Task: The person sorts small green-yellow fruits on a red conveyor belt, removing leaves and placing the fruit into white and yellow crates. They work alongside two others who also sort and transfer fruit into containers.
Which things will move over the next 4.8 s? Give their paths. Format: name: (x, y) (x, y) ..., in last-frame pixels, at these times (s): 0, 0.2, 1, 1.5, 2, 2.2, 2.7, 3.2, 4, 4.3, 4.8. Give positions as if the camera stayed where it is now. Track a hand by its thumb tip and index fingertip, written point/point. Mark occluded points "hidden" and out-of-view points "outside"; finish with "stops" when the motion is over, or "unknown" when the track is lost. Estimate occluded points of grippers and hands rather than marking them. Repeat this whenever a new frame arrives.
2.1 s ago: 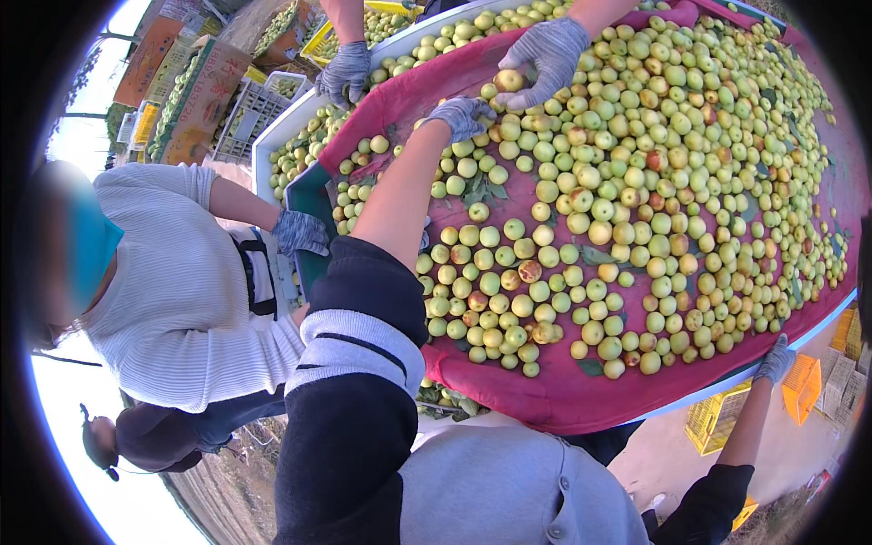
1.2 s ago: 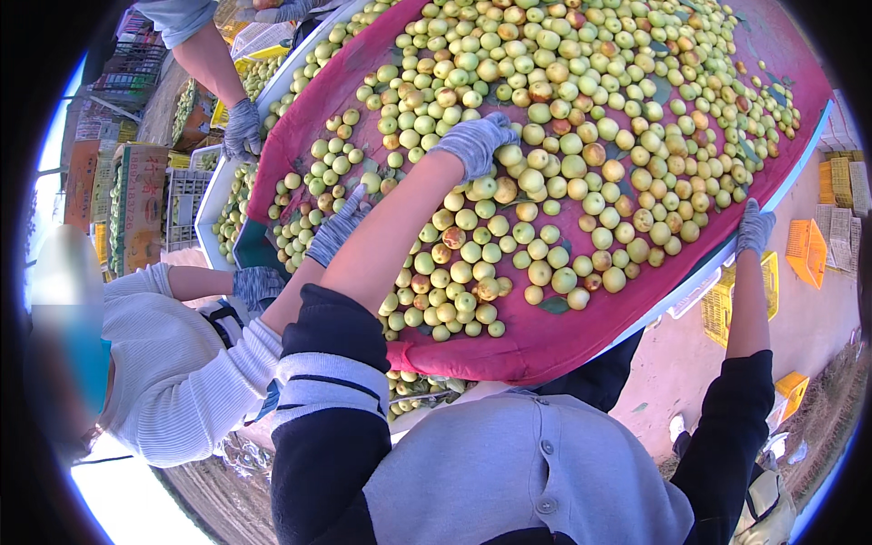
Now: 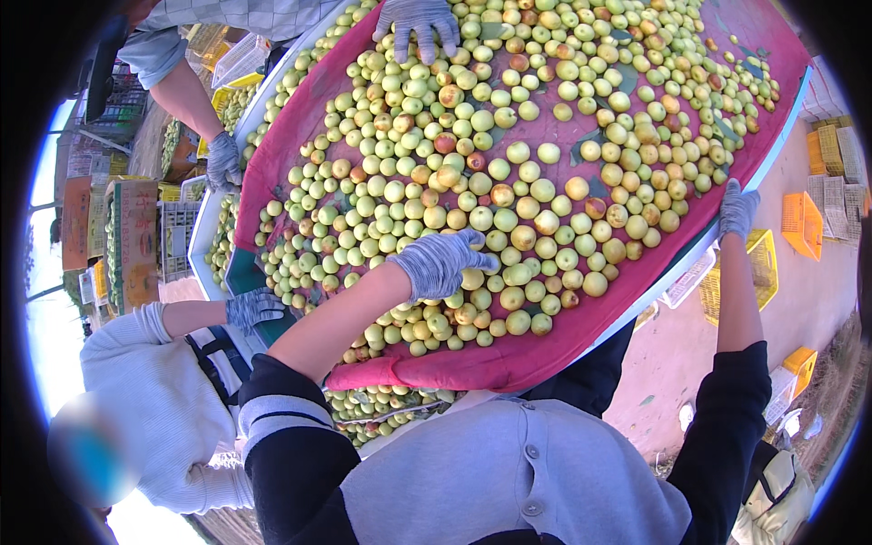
handful of green-yellow fruits: hidden hidden hidden hidden (436, 267) (409, 348) (416, 361) (420, 366) (416, 360) (417, 360) (411, 393)
left hand: (451, 275)/(490, 267) (483, 99)/(487, 84) (439, 150)/(431, 141) (458, 182)/(463, 170) (432, 267)/(440, 257) (384, 338)/(408, 320) (387, 349)/(408, 345) (388, 351)/(414, 363) (395, 340)/(412, 349) (397, 340)/(411, 351) (396, 368)/(410, 381)
right hand: (732, 177)/(748, 190) (731, 178)/(748, 190) (730, 173)/(746, 185) (732, 168)/(751, 176) (611, 204)/(629, 155) (545, 252)/(570, 198) (431, 155)/(426, 115) (452, 172)/(447, 163) (690, 351)/(688, 350) (649, 373)/(650, 375) (654, 277)/(662, 265)

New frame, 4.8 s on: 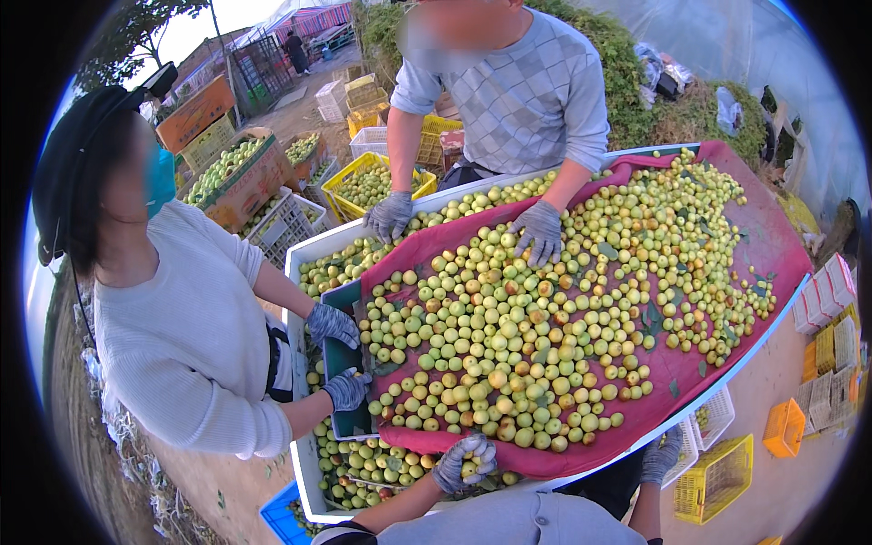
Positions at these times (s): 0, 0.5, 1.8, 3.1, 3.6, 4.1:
left hand: (471, 439)/(474, 455) (387, 533)/(377, 541) (492, 445)/(494, 423) (491, 427)/(492, 420) (499, 434)/(499, 426) (503, 437)/(500, 426)
right hand: (659, 436)/(667, 428) (677, 425)/(688, 418) (620, 386)/(640, 358) (596, 341)/(610, 327) (485, 363)/(483, 340) (498, 320)/(505, 299)

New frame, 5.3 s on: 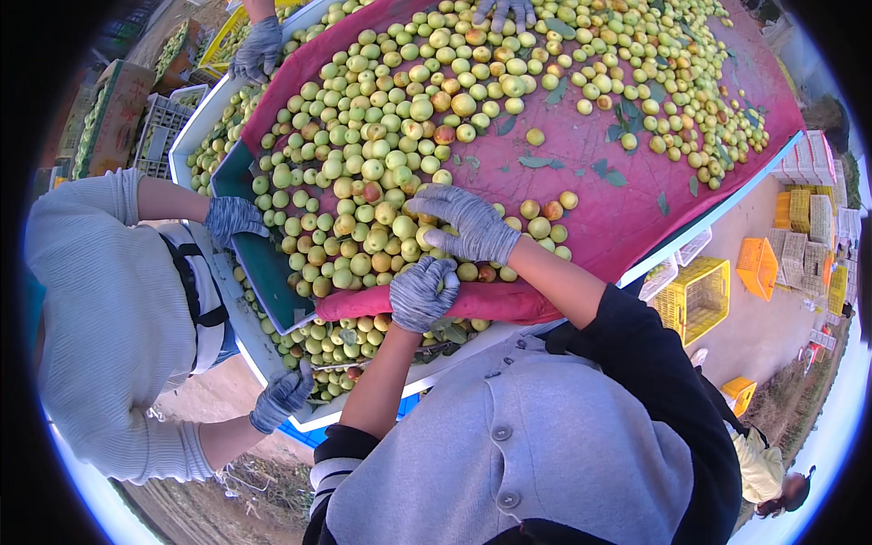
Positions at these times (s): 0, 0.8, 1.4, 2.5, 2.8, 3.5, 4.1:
left hand: (455, 272)/(450, 262) (455, 283)/(454, 273) (464, 285)/(459, 269) (463, 277)/(458, 267) (463, 271)/(457, 263) (453, 264)/(447, 256) (489, 259)/(494, 250)
right hand: (434, 226)/(426, 191) (426, 219)/(417, 174) (445, 118)/(453, 87) (366, 234)/(345, 206) (483, 178)/(492, 129) (535, 202)/(536, 175) (582, 224)/(585, 216)

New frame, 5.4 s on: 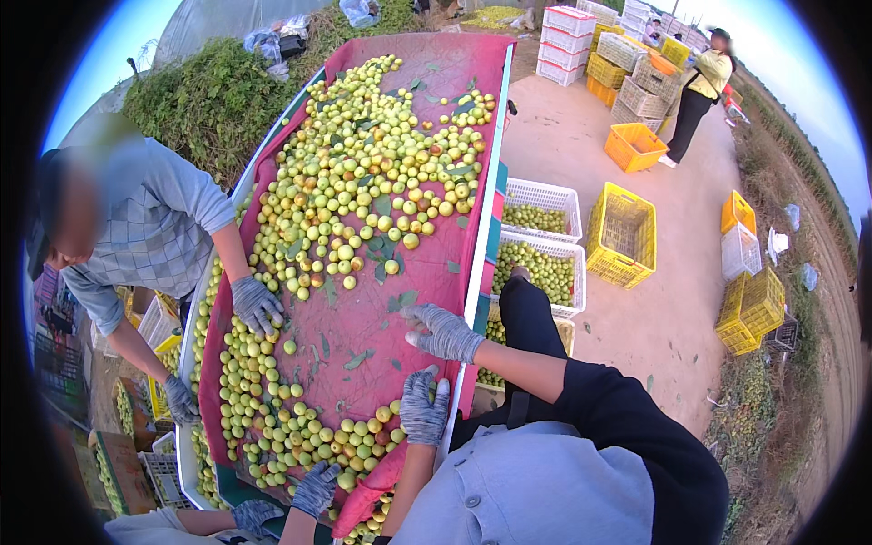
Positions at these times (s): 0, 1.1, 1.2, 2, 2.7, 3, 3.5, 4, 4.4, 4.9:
handful of green-yellow fruits: hidden hidden hidden hidden hidden hidden (409, 377) (369, 396) (398, 440) (408, 447)
left hand: (444, 382)/(433, 370) (474, 388)/(471, 372) (463, 399)/(461, 382) (319, 516)/(323, 501) (283, 468)/(276, 455) (439, 378)/(441, 377) (366, 354)/(399, 335) (387, 392)/(378, 371) (367, 442)/(379, 425) (381, 453)/(400, 447)
right hand: (411, 334)/(408, 311) (317, 163)/(317, 153) (292, 189)/(287, 178) (361, 182)/(360, 166) (335, 188)/(335, 181) (335, 262)/(333, 255) (388, 353)/(383, 340) (374, 385)/(353, 356) (434, 244)/(436, 207) (338, 254)/(330, 234)

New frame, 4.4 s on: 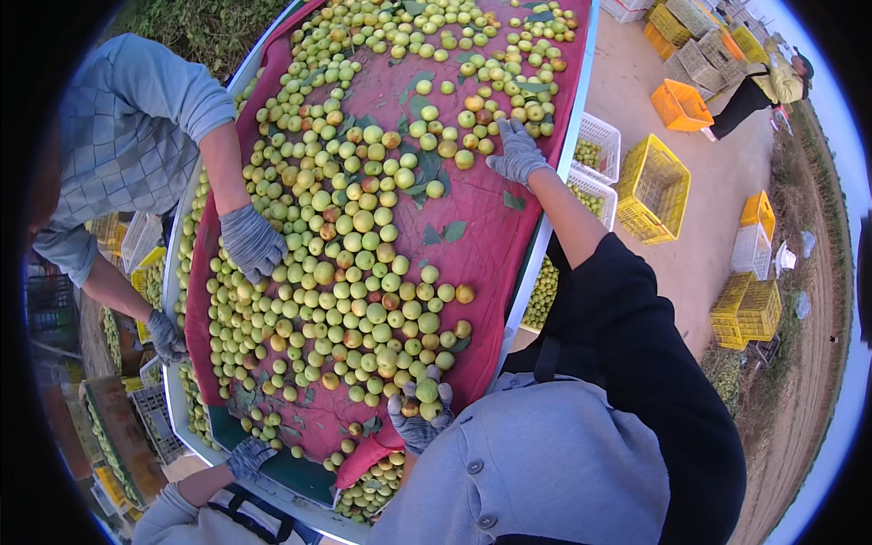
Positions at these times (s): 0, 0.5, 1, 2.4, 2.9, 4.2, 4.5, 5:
handful of green-yellow fruits: (424, 398) (435, 409) (437, 404) (438, 399) (450, 386) (437, 384) (405, 465) outside
left hand: (387, 397)/(404, 381) (404, 412)/(425, 407) (404, 405)/(426, 404) (416, 391)/(435, 378) (422, 379)/(439, 342) (402, 375)/(416, 341) (380, 479)/(369, 456) outside
right hand: (485, 164)/(495, 121) (365, 159)/(357, 134) (308, 259)/(290, 238) (295, 193)/(289, 188) (344, 263)/(334, 251) (420, 394)/(398, 369) (444, 325)/(417, 296) (458, 318)/(421, 261)

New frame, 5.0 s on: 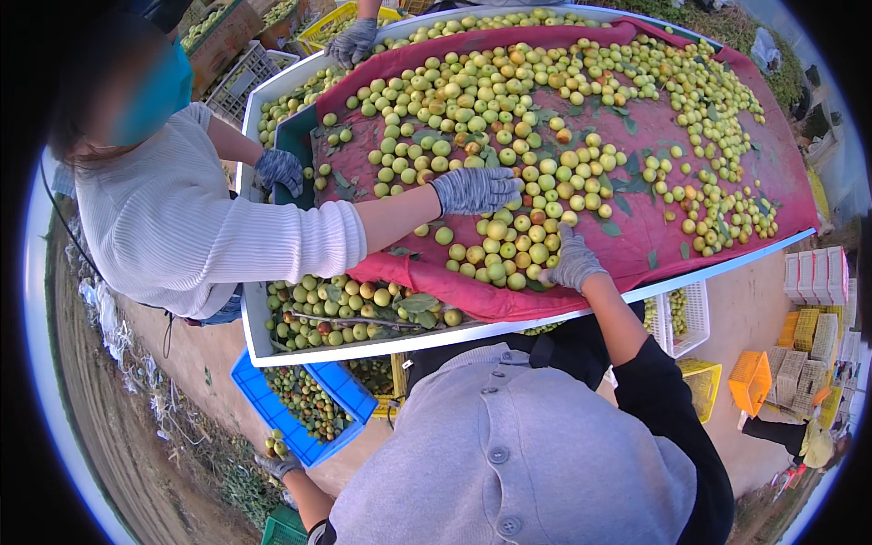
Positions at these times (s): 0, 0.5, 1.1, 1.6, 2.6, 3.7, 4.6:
left hand: (260, 447)/(265, 437) (367, 384)/(361, 378) (653, 496)/(688, 494) (629, 513)/(665, 509) (472, 253)/(478, 232) (470, 234)/(485, 222) (483, 84)/(484, 76)
right hand: (543, 277)/(565, 221) (532, 246)/(546, 205) (607, 248)/(608, 250) (606, 247)/(607, 249) (699, 258)/(725, 268) (702, 266)/(729, 267) (700, 272)/(726, 268)

